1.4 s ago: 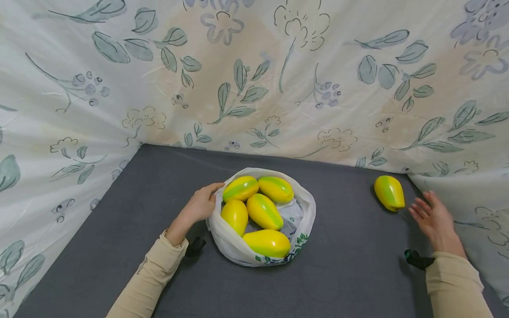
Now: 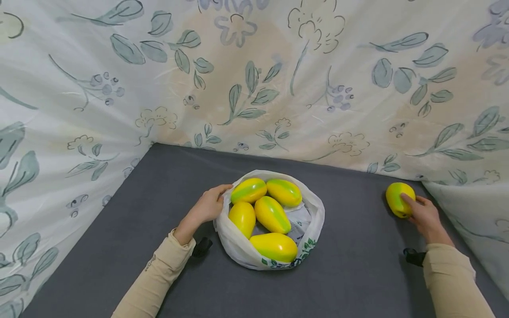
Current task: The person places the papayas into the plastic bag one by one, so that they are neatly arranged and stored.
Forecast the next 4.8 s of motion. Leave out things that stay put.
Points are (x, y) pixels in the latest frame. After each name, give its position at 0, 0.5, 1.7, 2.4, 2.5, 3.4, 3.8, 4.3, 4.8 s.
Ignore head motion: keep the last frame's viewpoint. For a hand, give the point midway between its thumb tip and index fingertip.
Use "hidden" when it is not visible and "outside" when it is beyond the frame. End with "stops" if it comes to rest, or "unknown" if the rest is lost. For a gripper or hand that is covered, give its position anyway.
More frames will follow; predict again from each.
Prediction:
yellow-green papaya: (400, 200) (401, 199) (388, 189) (370, 188) (367, 188) (348, 192) (341, 194) (334, 198) (322, 203)
right hand: (418, 197) (417, 194) (399, 186) (383, 186) (380, 187) (360, 191) (353, 192) (344, 198) (331, 201)

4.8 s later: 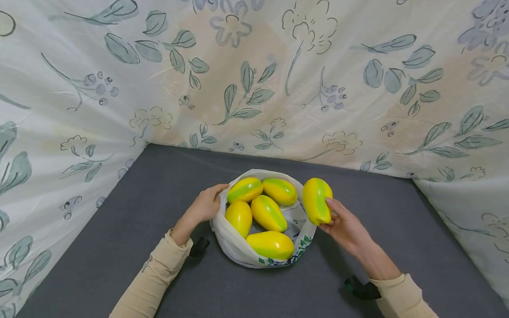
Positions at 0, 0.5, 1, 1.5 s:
yellow-green papaya: (317, 201) (310, 203) (303, 210) (300, 220)
right hand: (326, 199) (322, 198) (314, 204) (309, 211)

